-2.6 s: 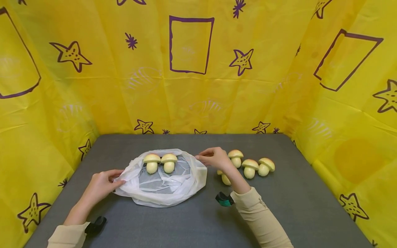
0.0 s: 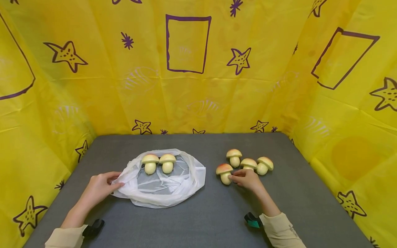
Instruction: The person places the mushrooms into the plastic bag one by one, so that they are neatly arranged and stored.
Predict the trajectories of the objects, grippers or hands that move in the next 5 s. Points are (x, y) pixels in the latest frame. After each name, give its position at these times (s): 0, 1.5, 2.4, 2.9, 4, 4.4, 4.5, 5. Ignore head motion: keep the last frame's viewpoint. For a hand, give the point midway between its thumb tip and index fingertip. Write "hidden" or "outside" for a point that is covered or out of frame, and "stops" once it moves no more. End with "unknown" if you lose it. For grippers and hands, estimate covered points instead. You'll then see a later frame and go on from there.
yellow toy mushroom with orange cap: (225, 173) (224, 173) (223, 167) (220, 164) (208, 158) (202, 157) (200, 157) (194, 157)
right hand: (229, 177) (225, 180) (222, 174) (220, 171) (207, 163) (201, 164) (199, 164) (192, 163)

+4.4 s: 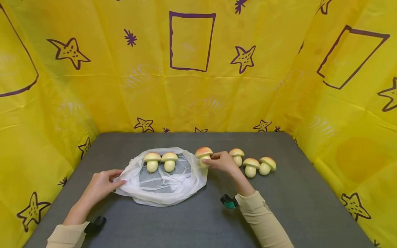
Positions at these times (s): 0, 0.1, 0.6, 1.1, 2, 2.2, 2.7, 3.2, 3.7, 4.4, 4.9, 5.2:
yellow toy mushroom with orange cap: (204, 156) (202, 156) (196, 156) (189, 156) (184, 159) (186, 160) (182, 163) stops
right hand: (203, 163) (201, 163) (194, 162) (187, 161) (182, 166) (183, 167) (182, 169) (184, 169) (188, 164) (201, 159) (213, 158) (220, 158)

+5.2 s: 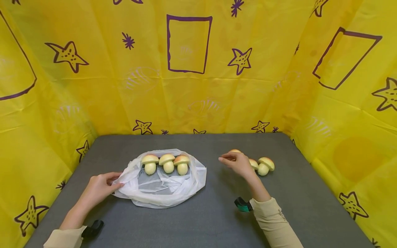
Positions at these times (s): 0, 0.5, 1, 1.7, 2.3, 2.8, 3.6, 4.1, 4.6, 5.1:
right hand: (218, 160) (229, 159) (239, 160) (253, 162) (263, 167) (269, 172) (267, 174) (266, 171) stops

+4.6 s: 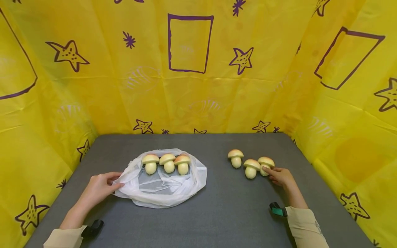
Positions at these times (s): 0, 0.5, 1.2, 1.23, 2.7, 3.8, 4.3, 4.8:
yellow toy mushroom with orange cap: (265, 165) (267, 166) (269, 161) (269, 161) (235, 155) (203, 157) (190, 161) (179, 164)
right hand: (268, 170) (268, 170) (269, 167) (268, 167) (234, 160) (202, 165) (188, 169) (178, 173)

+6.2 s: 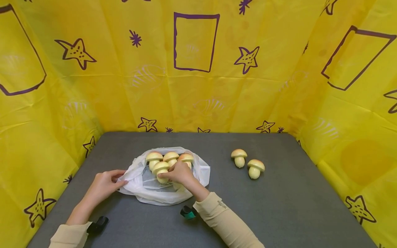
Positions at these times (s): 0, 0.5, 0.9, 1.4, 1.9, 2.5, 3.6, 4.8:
yellow toy mushroom with orange cap: (161, 172) (157, 176) (154, 177) stops
right hand: (161, 180) (155, 184) (153, 186) (150, 188) (151, 188) (163, 178) (203, 163) (238, 165)

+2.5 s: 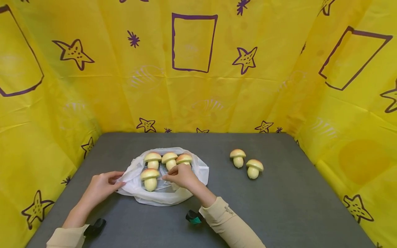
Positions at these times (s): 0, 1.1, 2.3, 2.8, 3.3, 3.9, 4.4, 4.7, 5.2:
right hand: (161, 179) (202, 164) (237, 165) (247, 167) (254, 171) (256, 175) (251, 173) stops

